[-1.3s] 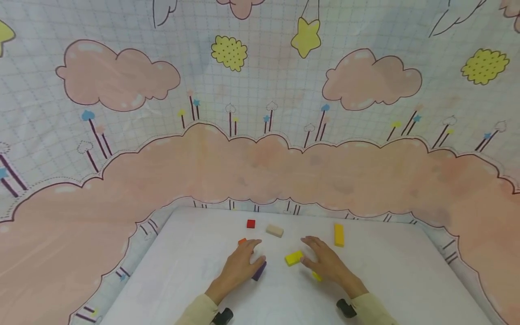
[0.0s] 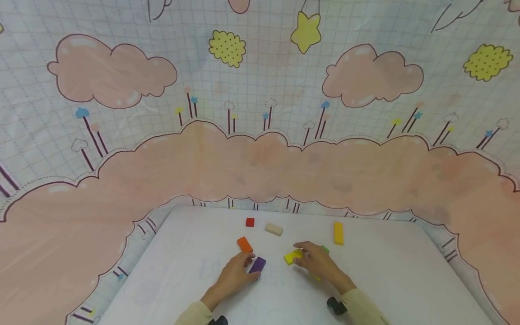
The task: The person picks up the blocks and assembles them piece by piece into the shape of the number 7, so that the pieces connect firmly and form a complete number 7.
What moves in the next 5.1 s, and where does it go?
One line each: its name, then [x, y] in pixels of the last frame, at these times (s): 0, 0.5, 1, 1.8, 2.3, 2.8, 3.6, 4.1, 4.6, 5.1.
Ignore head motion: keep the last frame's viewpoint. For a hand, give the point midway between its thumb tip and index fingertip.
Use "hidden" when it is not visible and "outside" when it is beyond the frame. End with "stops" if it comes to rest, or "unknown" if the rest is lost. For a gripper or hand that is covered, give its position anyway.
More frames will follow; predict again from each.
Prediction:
purple block: [258, 266] [258, 266] [257, 266] [261, 269] [269, 271] [277, 275] [284, 280] stops
yellow block: [293, 257] [294, 256] [294, 256] [297, 258] [299, 259] [299, 263] [301, 266] stops
left hand: [253, 266] [253, 267] [251, 269] [255, 272] [262, 274] [272, 279] [278, 284] [281, 283] stops
right hand: [287, 253] [288, 254] [288, 256] [291, 257] [294, 258] [295, 260] [296, 263] stops

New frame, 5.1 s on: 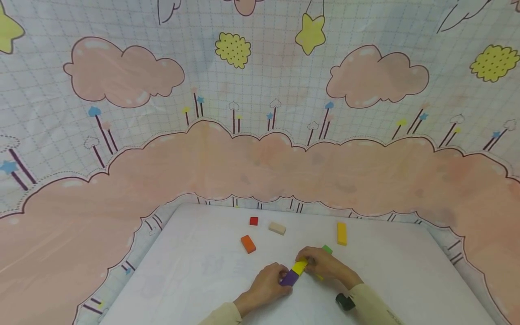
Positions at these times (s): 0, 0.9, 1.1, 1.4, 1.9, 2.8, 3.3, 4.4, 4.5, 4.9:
right hand: [294, 264] [298, 262] [298, 262] [297, 262] [296, 260] [296, 261] [296, 261] [302, 257] [304, 256] [315, 256]

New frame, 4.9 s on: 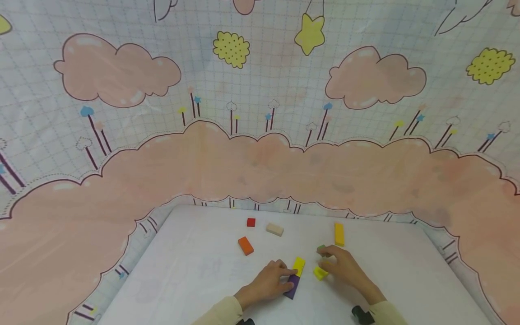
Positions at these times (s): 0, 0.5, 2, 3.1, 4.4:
yellow block: [321, 272] [321, 272] [324, 269] [323, 268] [316, 253]
right hand: [313, 258] [323, 263] [323, 268] [323, 262] [315, 246]

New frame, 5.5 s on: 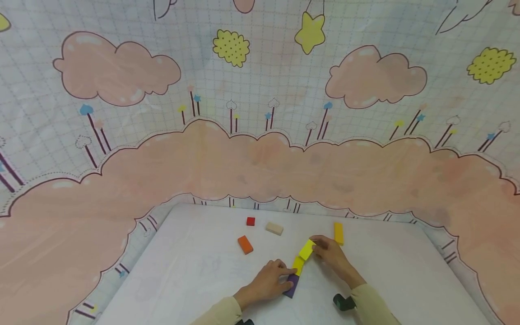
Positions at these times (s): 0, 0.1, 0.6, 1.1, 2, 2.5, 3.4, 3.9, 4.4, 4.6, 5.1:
purple block: [292, 285] [292, 285] [292, 285] [292, 286] [292, 286] [292, 286] [292, 289] [291, 295] [291, 299] stops
yellow block: [298, 266] [298, 266] [298, 266] [298, 266] [298, 266] [298, 266] [298, 269] [298, 274] stops
yellow block: [307, 250] [307, 250] [307, 247] [305, 249] [304, 250] [303, 251] [303, 253] [303, 256] stops
left hand: [290, 278] [290, 278] [290, 278] [290, 278] [289, 278] [290, 278] [290, 281] [290, 286] stops
right hand: [306, 243] [306, 243] [305, 241] [303, 241] [302, 246] [301, 247] [300, 250] [299, 253] stops

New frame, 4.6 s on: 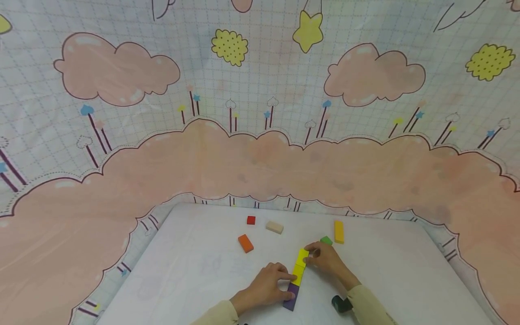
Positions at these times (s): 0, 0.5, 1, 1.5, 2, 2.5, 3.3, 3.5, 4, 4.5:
right hand: [299, 255] [300, 252] [309, 242] [324, 231] [333, 224] [335, 224] [335, 227] stops

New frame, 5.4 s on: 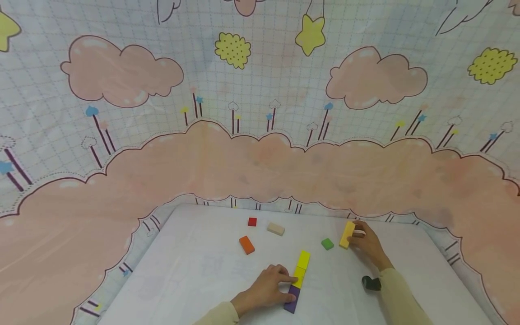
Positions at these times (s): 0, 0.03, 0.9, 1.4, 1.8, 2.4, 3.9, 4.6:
long orange-yellow block: [347, 235] [347, 235] [342, 236] [336, 237] [331, 237] [326, 241] [314, 238] [310, 239]
right hand: [345, 230] [345, 230] [341, 230] [335, 231] [330, 232] [326, 236] [314, 233] [310, 233]

